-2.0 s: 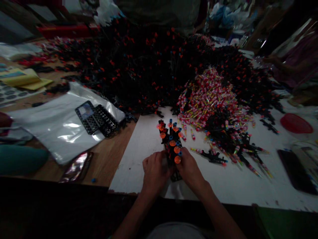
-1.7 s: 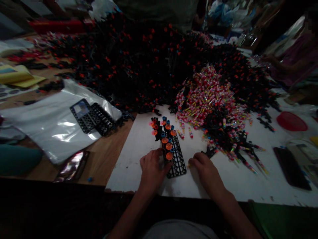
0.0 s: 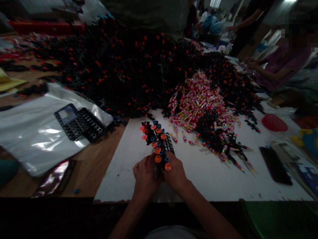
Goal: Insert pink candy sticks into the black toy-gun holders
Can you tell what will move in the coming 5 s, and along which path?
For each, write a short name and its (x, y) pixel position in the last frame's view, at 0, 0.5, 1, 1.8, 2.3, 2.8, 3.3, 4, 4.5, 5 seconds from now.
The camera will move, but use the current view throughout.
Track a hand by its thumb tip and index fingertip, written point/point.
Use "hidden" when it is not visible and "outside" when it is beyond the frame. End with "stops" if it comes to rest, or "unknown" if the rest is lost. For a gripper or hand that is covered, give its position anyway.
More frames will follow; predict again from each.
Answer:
black perforated rack: (165, 149) (165, 148) (169, 157) (168, 163) (167, 162) (166, 161) (167, 164) stops
black toy gun with candy stick: hidden hidden (215, 125) (176, 129) (173, 129) (173, 129) (173, 129) (173, 129) (173, 129) hidden
black toy gun with candy stick: hidden hidden hidden hidden (206, 121) (210, 120) (188, 127) (189, 131) (181, 134) (175, 135)
left hand: (158, 172)/(156, 155) (158, 170)/(156, 154) (163, 166)/(156, 153) (160, 175)/(156, 158) unknown
right hand: (161, 162)/(160, 160) (161, 164)/(161, 161) (212, 125)/(214, 127) (168, 135)/(169, 134) (199, 133)/(193, 126) (198, 131)/(197, 130) (174, 137)/(175, 137) (173, 139)/(174, 137) (172, 140)/(171, 138) (219, 132)/(221, 132)

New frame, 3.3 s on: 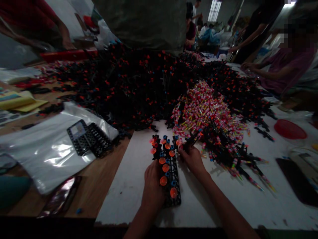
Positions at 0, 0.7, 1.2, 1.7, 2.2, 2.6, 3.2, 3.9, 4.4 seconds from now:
black toy gun with candy stick: (192, 140) (193, 143) (185, 148) (179, 148) (179, 148) (179, 148) hidden hidden hidden
black toy gun with candy stick: hidden hidden hidden (227, 147) (214, 152) (184, 162) (174, 162) stops
black toy gun with candy stick: hidden hidden hidden hidden hidden hidden (226, 156) (183, 161) (173, 150)
right hand: (178, 149)/(180, 149) (178, 152)/(178, 149) (176, 153)/(176, 150) (227, 143)/(229, 143) (202, 156)/(203, 156) (174, 166)/(172, 164) (230, 156)/(223, 148) (174, 170)/(172, 164) (199, 156)/(198, 155)

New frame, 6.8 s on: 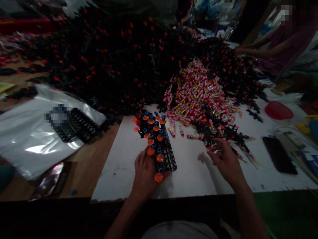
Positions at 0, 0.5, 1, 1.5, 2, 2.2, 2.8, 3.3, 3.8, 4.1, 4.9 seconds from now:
black toy gun with candy stick: (209, 139) (179, 139) (164, 146) stops
black toy gun with candy stick: hidden hidden hidden (208, 117) (177, 153) (177, 151) (178, 150) (184, 158) (152, 173) (151, 164) (151, 164)
black toy gun with candy stick: hidden hidden hidden hidden hidden hidden hidden (174, 143) (174, 143) (174, 140) (175, 157)
left hand: (166, 170)/(157, 152) (164, 169)/(157, 149) (157, 166)/(155, 148) (165, 168)/(157, 149) stops
right hand: (207, 152)/(210, 144) (166, 149)/(166, 146) (161, 153)/(159, 149) (210, 122)/(212, 122) (164, 167)/(166, 164) (163, 167)/(163, 163) (169, 165)/(171, 161) (165, 164)/(166, 161) (161, 167)/(158, 164) (173, 131)/(167, 128) (160, 170)/(164, 168)

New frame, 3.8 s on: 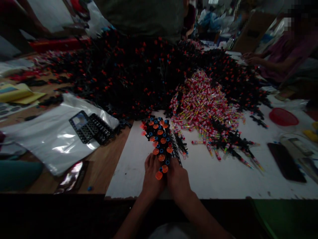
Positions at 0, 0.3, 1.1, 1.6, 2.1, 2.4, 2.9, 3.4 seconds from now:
black perforated rack: (171, 156) (172, 156) (171, 155) (173, 158) (172, 149) (176, 149) (176, 149) (176, 153)
black toy gun with candy stick: (161, 173) (161, 164) stops
black toy gun with candy stick: (181, 144) (181, 142) (183, 158) (181, 171) (175, 166) (179, 165) stops
black toy gun with candy stick: hidden hidden hidden hidden hidden (236, 138) (233, 136) (199, 123)
right hand: (168, 168)/(165, 166) (179, 135)/(174, 132) (168, 170)/(171, 169) (170, 170)/(168, 165) (168, 169)/(166, 166) (196, 156)/(192, 153) (227, 142)/(232, 146) (181, 129)/(182, 130)

